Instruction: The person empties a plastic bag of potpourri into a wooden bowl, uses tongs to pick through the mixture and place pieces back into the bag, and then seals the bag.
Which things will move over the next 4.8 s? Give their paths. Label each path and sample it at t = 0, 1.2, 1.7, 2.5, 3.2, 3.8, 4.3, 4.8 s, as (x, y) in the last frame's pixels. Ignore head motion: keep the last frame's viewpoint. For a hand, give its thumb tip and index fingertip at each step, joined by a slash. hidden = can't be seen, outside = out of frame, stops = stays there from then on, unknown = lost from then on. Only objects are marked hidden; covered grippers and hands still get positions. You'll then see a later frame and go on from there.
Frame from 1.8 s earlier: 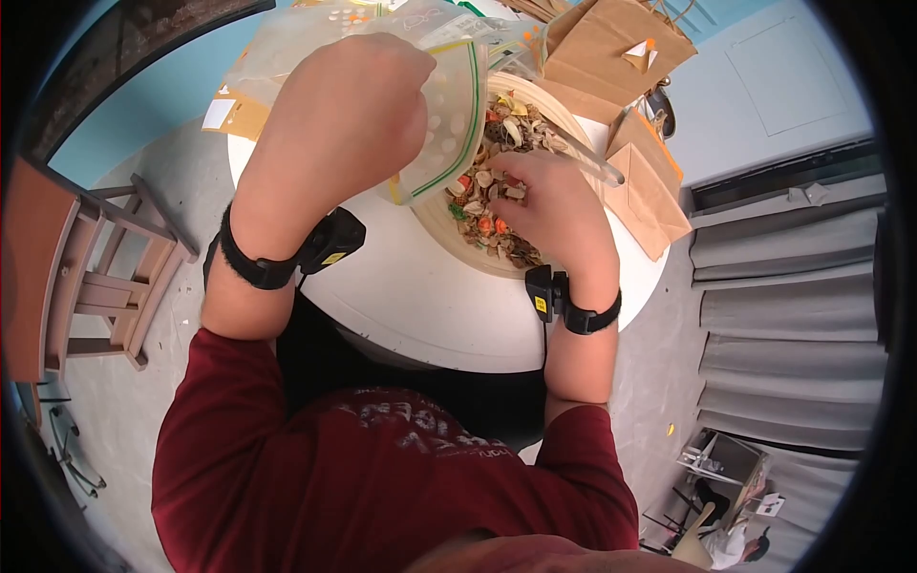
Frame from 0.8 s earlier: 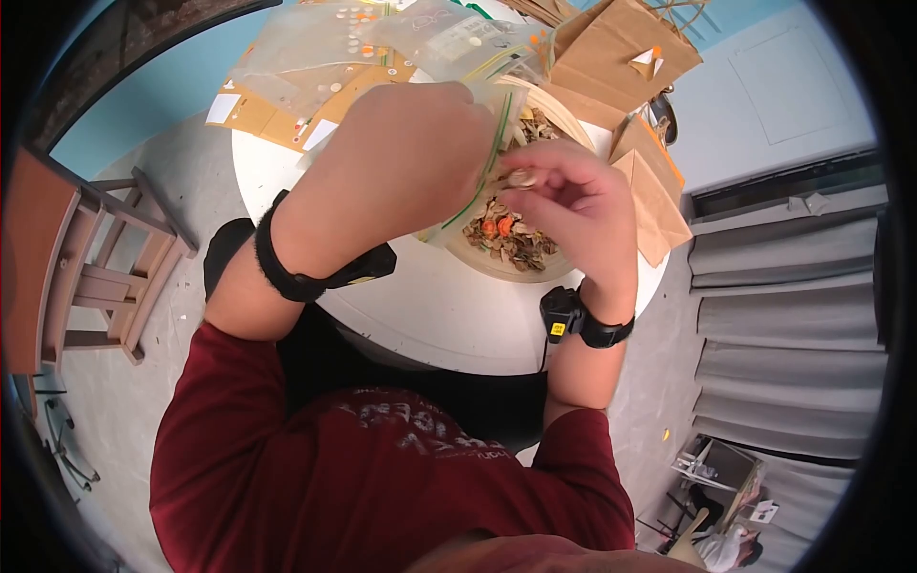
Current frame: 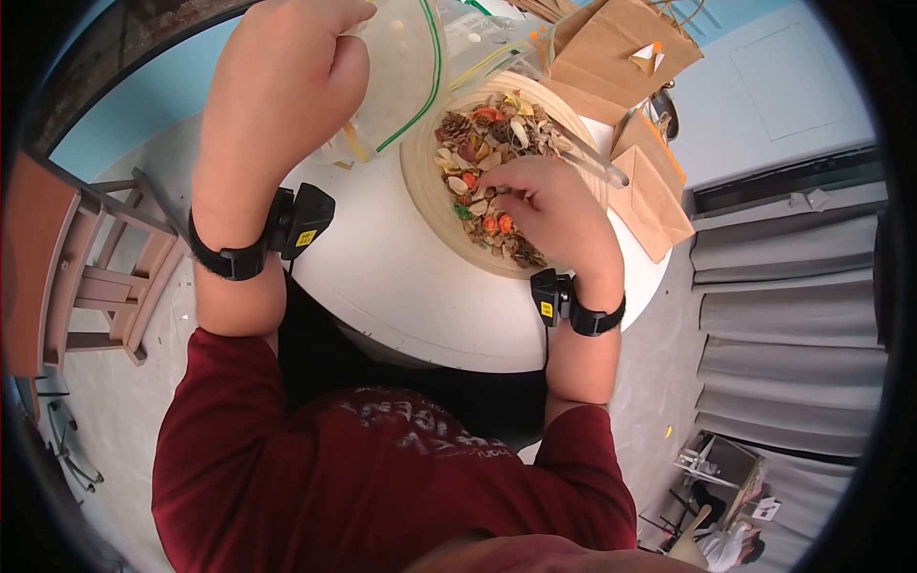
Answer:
clear zip bag with green seal: (401, 79) (440, 104) (447, 114) (460, 126) (473, 129) (433, 103) (456, 125) (475, 141)
pale potpourri petal: hidden hidden (487, 180) (500, 175) (488, 146) hidden hidden hidden
left hand: (338, 38)/(367, 14) (389, 69)/(413, 48) (386, 77)/(407, 60) (401, 91)/(420, 76) (413, 111)/(434, 94) (377, 66)/(408, 39) (397, 90)/(420, 71) (418, 111)/(439, 93)
right hand: (506, 194)/(490, 181) (503, 188)/(488, 159) (498, 186)/(494, 173) (507, 185)/(509, 177) (496, 161)/(499, 138) (488, 192)/(481, 171) (508, 166)/(513, 152) (531, 162)/(524, 144)

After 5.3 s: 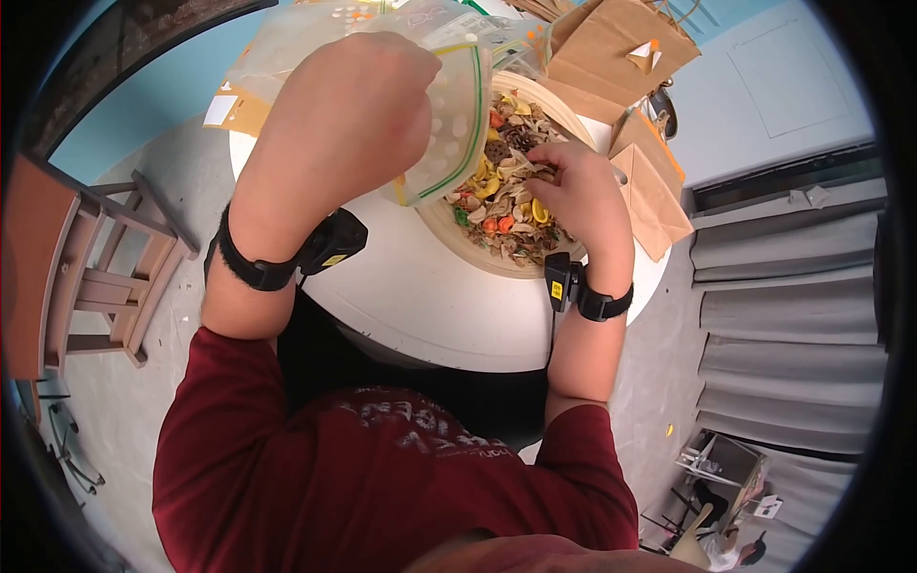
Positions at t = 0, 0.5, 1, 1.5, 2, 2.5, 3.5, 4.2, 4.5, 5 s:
clear zip bag with green seal: (453, 122) (466, 135) (473, 139) (481, 138) (476, 137) (413, 76) (493, 143) (485, 136) (463, 119) (463, 122)
long pale potpourri piece: hidden (525, 174) (513, 176) (535, 152) hidden hidden hidden hidden hidden hidden
flat beige potpourri piece: hidden hidden hidden hidden hidden hidden (521, 158) (483, 151) hidden hidden
left hand: (395, 87)/(415, 70) (408, 102)/(429, 86) (415, 108)/(436, 91) (422, 117)/(442, 100) (417, 109)/(438, 94) (349, 46)/(369, 19) (443, 125)/(460, 108) (437, 122)/(455, 103) (409, 85)/(431, 62) (418, 79)/(425, 68)
right hand: (535, 185)/(536, 155) (525, 192)/(522, 160) (524, 188)/(520, 169) (543, 166)/(544, 152) (528, 170)/(517, 133) (531, 202)/(519, 176) (525, 169)/(540, 156) (525, 157)/(516, 132) (572, 151)/(569, 130) (556, 193)/(556, 186)

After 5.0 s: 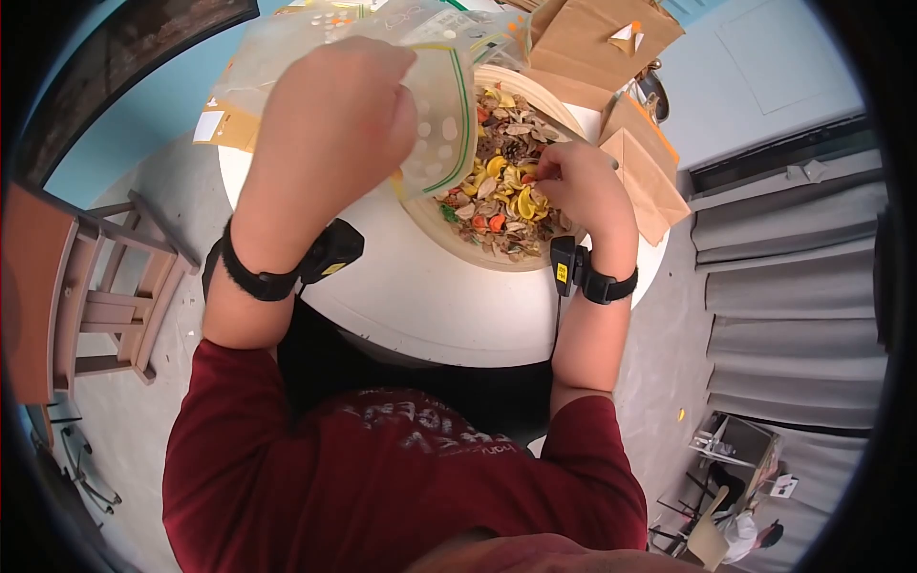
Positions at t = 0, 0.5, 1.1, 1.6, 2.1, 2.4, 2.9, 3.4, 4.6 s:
clear zip bag with green seal: (438, 120) (470, 143) (452, 136) (454, 138) (460, 142) (465, 140) (441, 125) (446, 130) (454, 137)
small tan potpourri piece: (533, 178) (529, 154) hidden hidden hidden hidden hidden hidden hidden
small tan potpourri piece: hidden hidden hidden (538, 190) (536, 154) (508, 167) hidden hidden hidden
left hand: (390, 82)/(396, 70) (423, 124)/(438, 98) (406, 101)/(424, 81) (406, 101)/(430, 79) (413, 112)/(433, 90) (417, 117)/(434, 95) (385, 90)/(412, 66) (394, 95)/(416, 72) (404, 106)/(422, 85)
right hand: (545, 184)/(545, 177) (526, 165)/(548, 170) (550, 198)/(546, 181) (544, 198)/(547, 188) (537, 154)/(555, 150) (504, 177)/(517, 162) (511, 185)/(500, 164) (512, 167)/(523, 165) (534, 152)/(537, 141)

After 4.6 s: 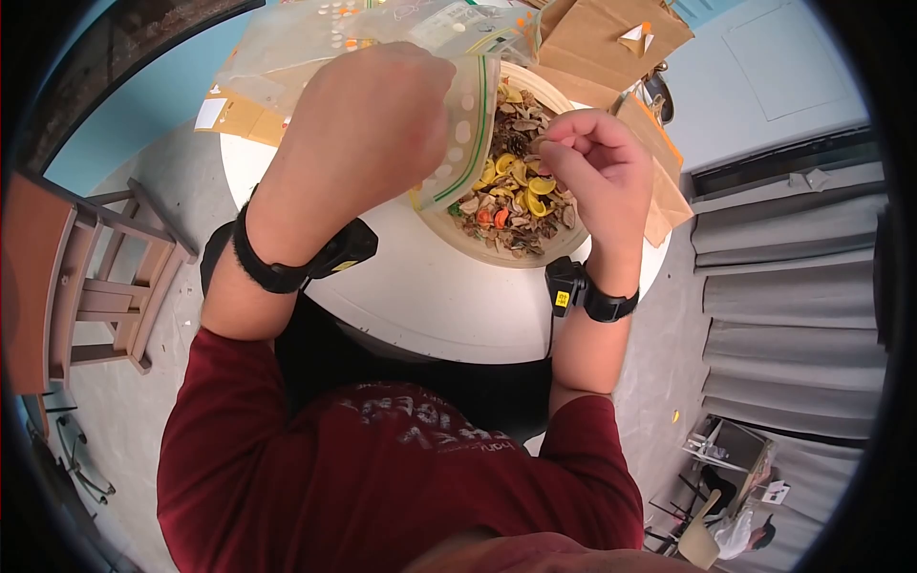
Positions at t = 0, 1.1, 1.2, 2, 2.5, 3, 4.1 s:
right hand: (544, 148)/(547, 137) (526, 194)/(525, 182) (532, 175)/(534, 164) (582, 153)/(574, 125) (569, 216)/(572, 188) (573, 198)/(577, 188) (558, 168)/(561, 154)

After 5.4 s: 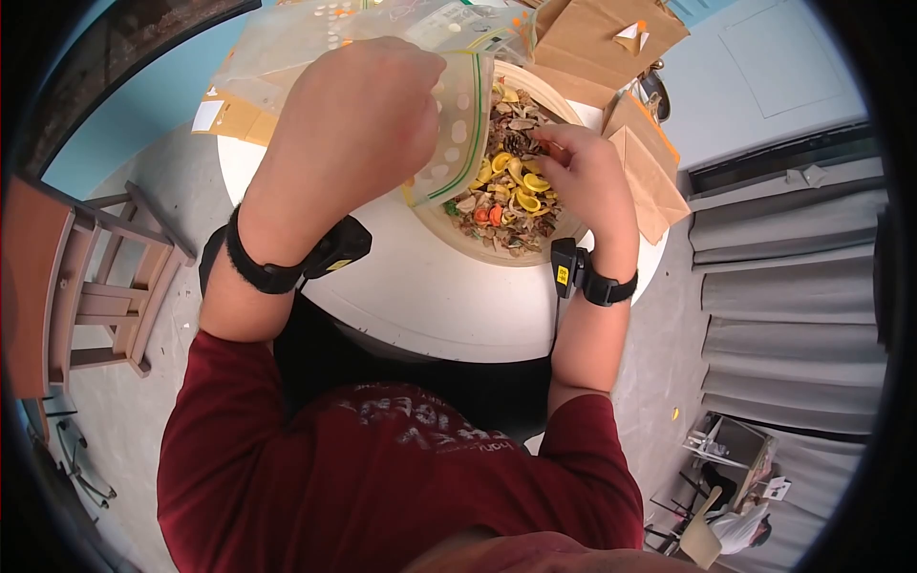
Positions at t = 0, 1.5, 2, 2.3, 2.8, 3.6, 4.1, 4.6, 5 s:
clear zip bag with green seal: (457, 126) (447, 116) (441, 107) (446, 111) (449, 115) (447, 114) (451, 117) (455, 121) (458, 123)
left hand: (403, 89)/(426, 68) (389, 74)/(417, 48) (384, 65)/(410, 42) (390, 71)/(415, 46) (393, 74)/(419, 49) (401, 77)/(416, 54) (398, 77)/(426, 53) (404, 82)/(428, 57) (408, 86)/(431, 63)
right hand: (547, 162)/(538, 134) (513, 164)/(493, 149) (508, 160)/(494, 131) (503, 170)/(501, 146) (509, 163)/(524, 147) (569, 167)/(557, 143) (542, 168)/(544, 160) (543, 166)/(546, 159) (552, 159)/(566, 154)

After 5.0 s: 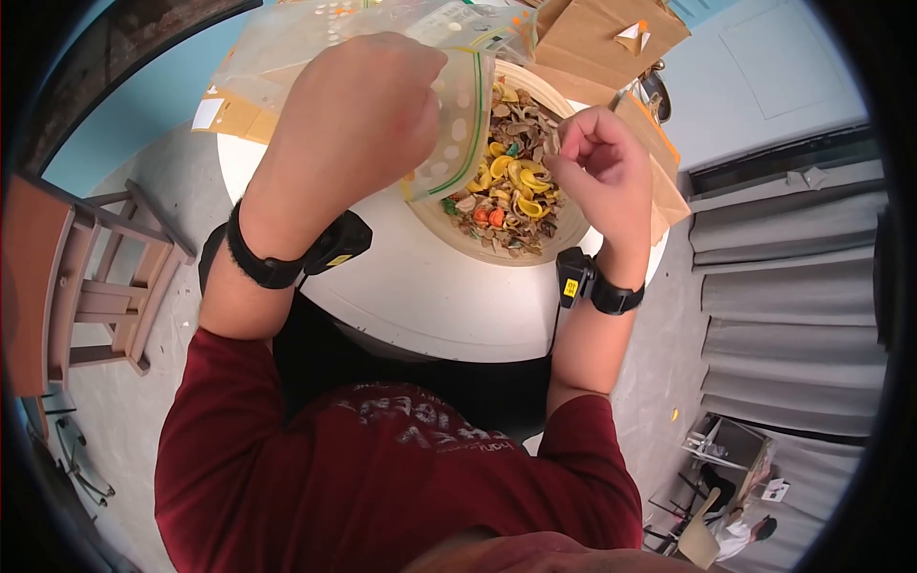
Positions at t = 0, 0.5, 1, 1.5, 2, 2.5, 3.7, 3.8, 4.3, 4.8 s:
clear zip bag with green seal: (457, 122) (450, 118) (430, 97) (442, 109) (452, 121) (456, 122) (467, 123) (471, 119) (415, 91) (420, 95)
cream potpourri piece: hidden hidden hidden hidden (462, 206) (465, 205) (460, 144) hidden hidden hidden
left hand: (406, 84)/(430, 61) (394, 76)/(419, 51) (368, 53)/(396, 24) (388, 62)/(416, 39) (396, 79)/(424, 55) (401, 80)/(426, 54) (419, 109)/(438, 84) (421, 110)/(440, 86) (356, 45)/(381, 16) (363, 51)/(389, 23)
right hand: (551, 159)/(566, 153) (549, 161)/(533, 139) (513, 197)/(501, 182) (513, 201)/(506, 189) (510, 191)/(506, 184) (482, 203)/(467, 191) (472, 152)/(475, 135) (464, 158)/(467, 139) (496, 166)/(481, 147) (475, 189)/(463, 177)

